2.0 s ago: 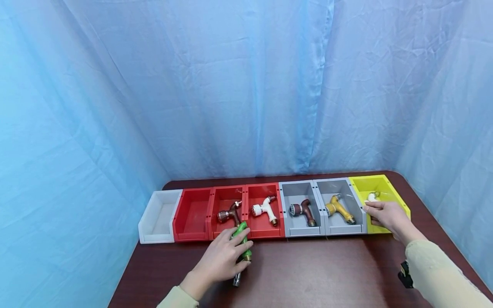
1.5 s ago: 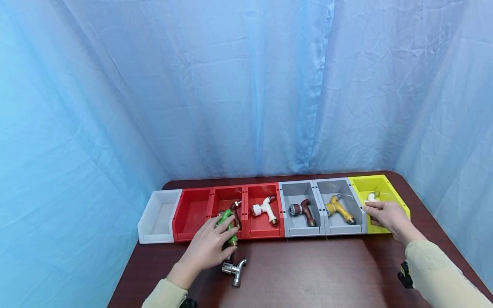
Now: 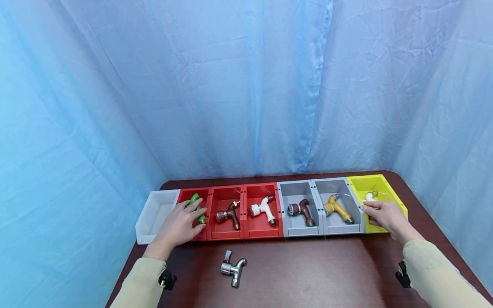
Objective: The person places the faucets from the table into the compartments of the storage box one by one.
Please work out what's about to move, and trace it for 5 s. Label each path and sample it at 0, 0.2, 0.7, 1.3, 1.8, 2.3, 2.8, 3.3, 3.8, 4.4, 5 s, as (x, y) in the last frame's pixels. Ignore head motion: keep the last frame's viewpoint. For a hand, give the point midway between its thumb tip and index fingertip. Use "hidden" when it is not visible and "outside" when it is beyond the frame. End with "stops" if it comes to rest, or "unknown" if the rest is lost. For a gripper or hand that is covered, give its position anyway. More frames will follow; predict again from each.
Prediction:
left hand: (207, 217) (206, 217) (204, 217) (204, 216) (205, 218) (205, 224) (206, 227) (212, 232) (223, 241) (240, 265) (244, 279)

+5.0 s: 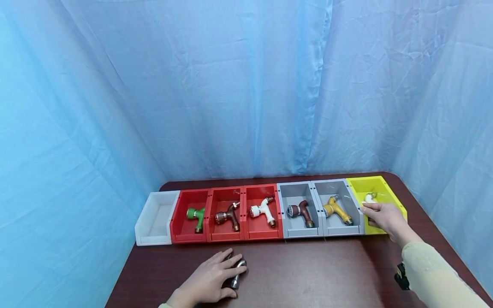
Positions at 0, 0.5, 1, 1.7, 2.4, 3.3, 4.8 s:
chrome faucet: (234, 272) (234, 272) (234, 272) (234, 270) (233, 265) (226, 251) (199, 219)
left hand: (244, 280) (244, 280) (244, 281) (242, 281) (239, 277) (234, 262) (209, 228)

